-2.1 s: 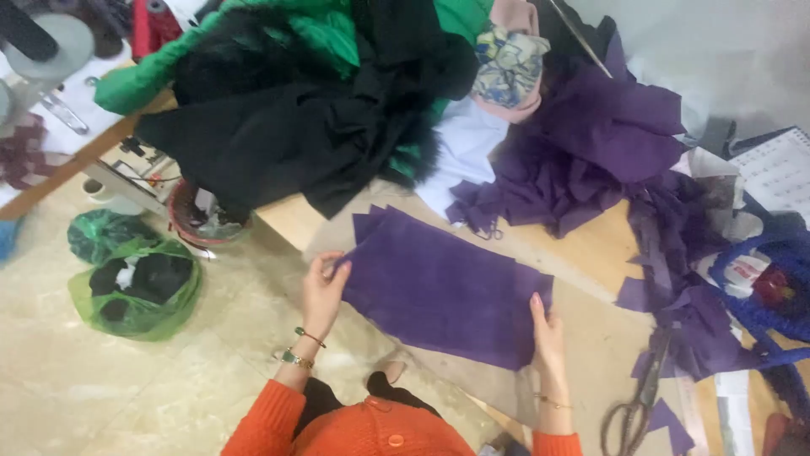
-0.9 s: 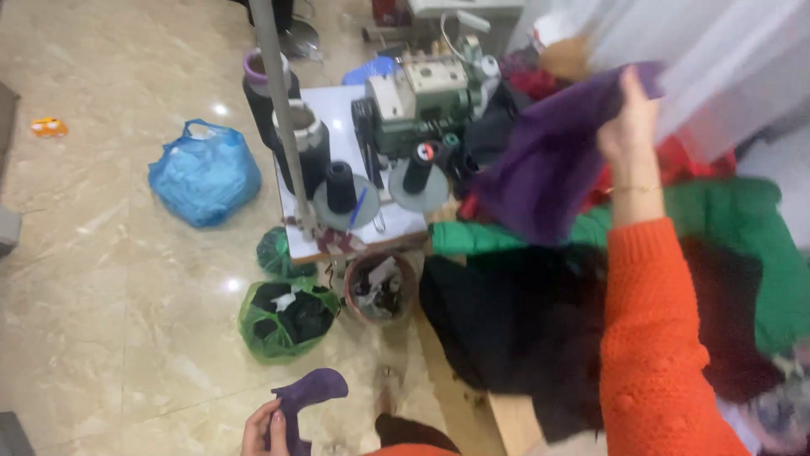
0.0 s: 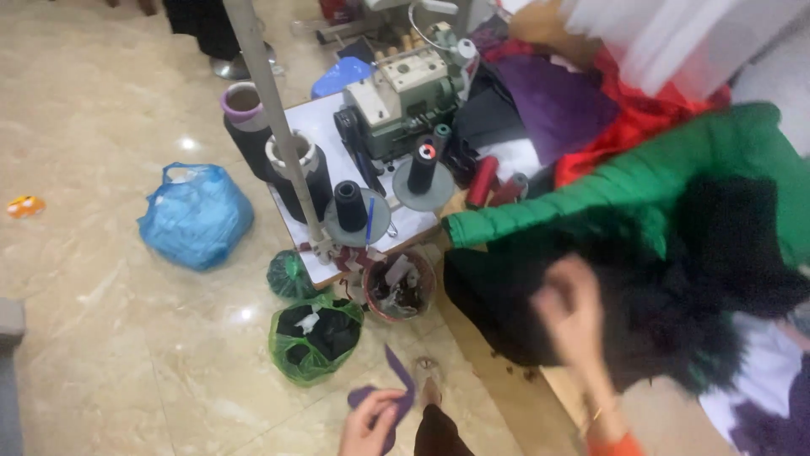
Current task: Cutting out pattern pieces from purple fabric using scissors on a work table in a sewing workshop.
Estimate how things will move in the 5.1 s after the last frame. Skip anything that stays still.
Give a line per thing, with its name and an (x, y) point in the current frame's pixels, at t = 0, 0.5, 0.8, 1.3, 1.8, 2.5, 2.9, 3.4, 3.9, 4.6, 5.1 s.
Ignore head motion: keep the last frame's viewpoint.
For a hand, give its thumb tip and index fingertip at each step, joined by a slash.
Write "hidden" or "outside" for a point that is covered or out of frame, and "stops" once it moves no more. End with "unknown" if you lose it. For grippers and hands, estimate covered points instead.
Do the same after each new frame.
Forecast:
dark purple tapered fabric piece with seam: (390, 395) outside outside outside outside outside (119, 317) (107, 228) (97, 112) (223, 1) outside
small silver thread snips: (389, 227) hidden hidden hidden hidden (401, 237) hidden hidden hidden outside outside
left hand: (395, 409)/(403, 397) outside/(472, 451) outside outside outside outside (70, 325)/(87, 325) (51, 202)/(61, 215) (77, 88)/(95, 98) outside outside

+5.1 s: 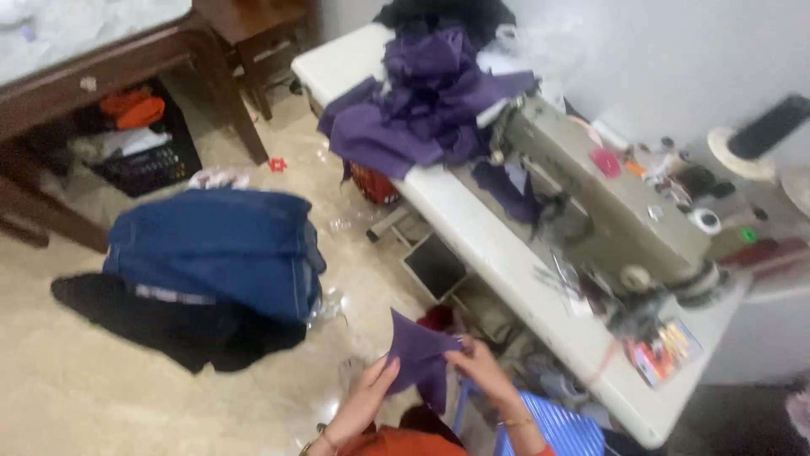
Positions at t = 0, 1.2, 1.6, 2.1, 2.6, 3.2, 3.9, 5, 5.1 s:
dark purple tapered fabric piece with seam: (418, 355) (344, 87) (343, 29) (373, 22) (362, 66) (360, 78) (361, 67) (380, 99) (384, 90)
purple fabric scrap with curved edge: (509, 190) (509, 190) (509, 190) (509, 190) (509, 190) (509, 190) (509, 190) (508, 209) (507, 207)
small silver thread snips: (461, 345) (453, 192) (400, 151) (410, 145) (419, 140) (407, 87) (409, 75) (481, 218) (486, 224)
crumpled purple garment: (418, 104) (418, 104) (418, 104) (455, 83) (458, 90) (457, 80) stops
left hand: (398, 361)/(411, 366) (345, 41)/(343, 42) outside outside (395, 100)/(391, 111) (391, 101)/(392, 105) (381, 97)/(382, 101) (375, 64)/(376, 69) (380, 47)/(382, 52)
right hand: (444, 354)/(444, 350) (448, 190)/(449, 187) (398, 152)/(392, 136) (421, 116)/(418, 119) (429, 143)/(426, 132) (407, 79)/(408, 98) (411, 73)/(401, 83) (478, 216)/(484, 219) (489, 220)/(492, 219)

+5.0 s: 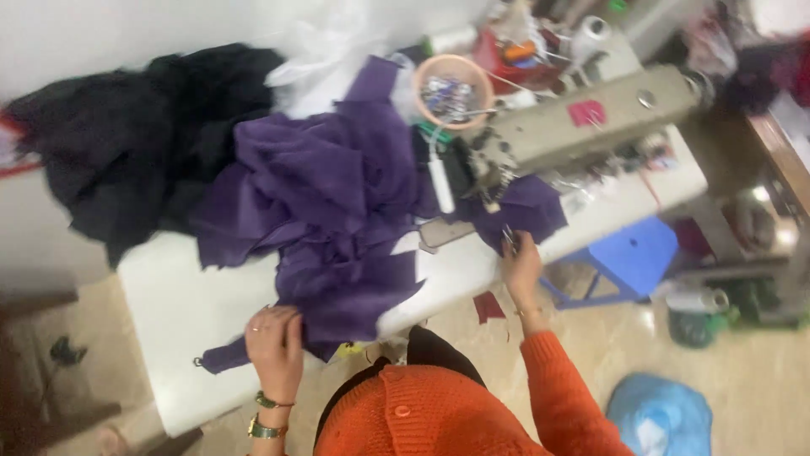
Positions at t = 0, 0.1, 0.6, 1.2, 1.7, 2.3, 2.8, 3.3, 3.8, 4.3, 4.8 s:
dark purple tapered fabric piece with seam: (332, 314) (327, 307) (475, 323) (762, 424) outside outside outside outside outside outside outside
purple fabric scrap with curved edge: (521, 212) (525, 212) (707, 330) outside outside outside outside outside outside outside outside
small silver thread snips: (510, 239) (527, 241) (788, 391) outside outside outside outside outside outside outside outside
left hand: (294, 316)/(299, 315) (279, 305)/(284, 302) (504, 336)/(504, 339) outside outside outside outside outside outside outside outside
right hand: (506, 241)/(512, 236) (522, 235)/(523, 232) (767, 357)/(775, 360) outside outside outside outside outside outside outside outside

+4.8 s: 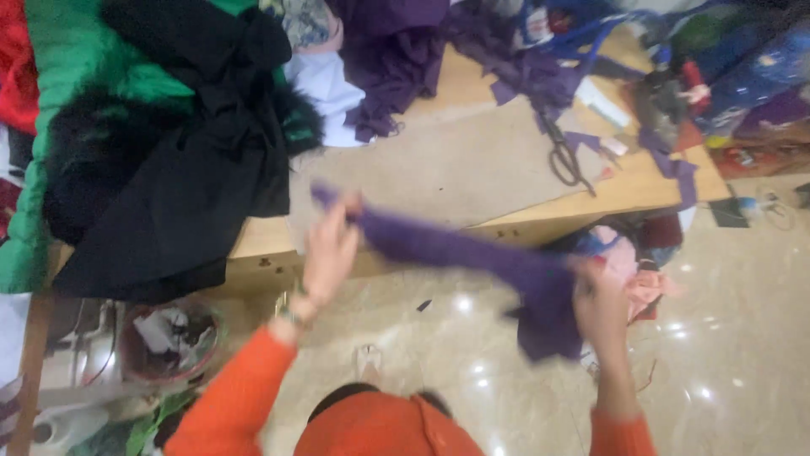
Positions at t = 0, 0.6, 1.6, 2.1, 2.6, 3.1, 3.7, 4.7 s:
dark purple tapered fabric piece with seam: (449, 250) (411, 193) (403, 202) (416, 139) (424, 193) (425, 182) (431, 182) (415, 191)
purple fabric scrap with curved edge: (547, 329) (526, 163) (511, 102) stops
small silver thread snips: (533, 387) (522, 169) (519, 178) (526, 168) (534, 159) (466, 172) (530, 134) (545, 140)
left hand: (353, 230)/(361, 211) (384, 225)/(386, 216) (357, 200)/(338, 211) (352, 152)/(328, 147) (364, 212)/(345, 204) (451, 189)/(438, 163) (398, 180)/(373, 165) (374, 125)/(366, 117)
right hand: (584, 281)/(567, 264) (530, 167)/(513, 160) (503, 177)/(505, 177) (516, 119)/(525, 100) (533, 163)/(530, 150) (468, 170)/(453, 160) (531, 134)/(522, 128) (486, 142)/(488, 123)

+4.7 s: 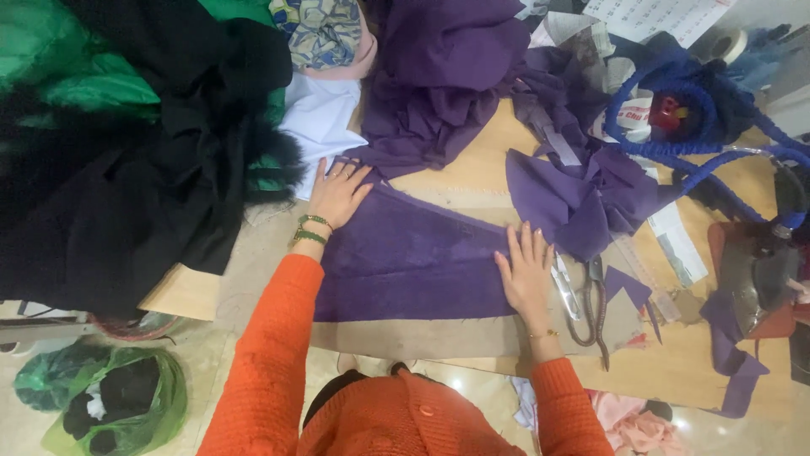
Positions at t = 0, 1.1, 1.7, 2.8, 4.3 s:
flat purple fabric panel: hidden hidden hidden outside (429, 217)
left hand: (372, 185)/(370, 168) (357, 284)/(338, 249) (298, 281)/(274, 264) outside (400, 262)/(403, 252)
right hand: (495, 253)/(509, 226) (495, 262)/(506, 231) (513, 274)/(534, 243) (404, 262)/(421, 232) (500, 301)/(519, 286)

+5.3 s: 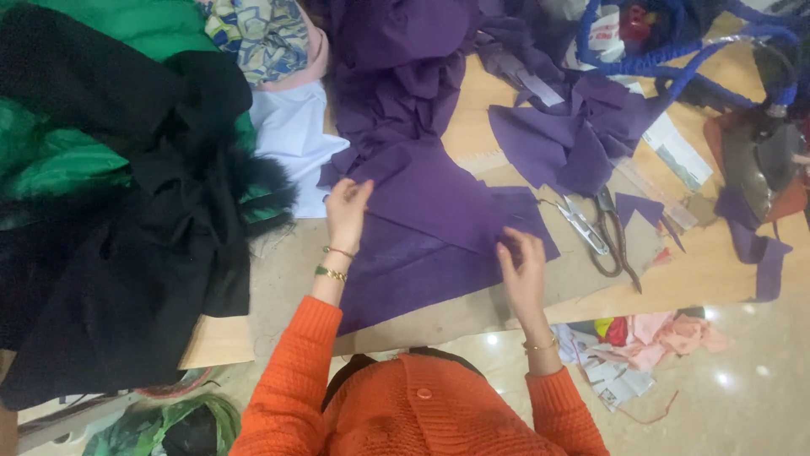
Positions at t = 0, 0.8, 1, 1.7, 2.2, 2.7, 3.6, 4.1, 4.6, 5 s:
flat purple fabric panel: (437, 196) (432, 246) (429, 246) (454, 254) (467, 206) (447, 230) (444, 242) (436, 238) (446, 239) (447, 242)
left hand: (368, 182)/(356, 179) (339, 269)/(328, 254) (336, 279)/(328, 245) (414, 309)/(412, 298) (364, 221)/(367, 216) (372, 282)/(375, 279) (364, 247)/(370, 231) (332, 190)/(329, 169) (404, 255)/(400, 231) (390, 245)/(386, 227)
right hand: (501, 244)/(506, 228) (508, 224)/(514, 223) (505, 225)/(508, 226) (581, 235)/(590, 224) (591, 178)/(600, 165) (558, 233)/(565, 222) (545, 240)/(549, 230) (543, 241)/(552, 229) (550, 240)/(557, 227) (552, 237)/(559, 227)

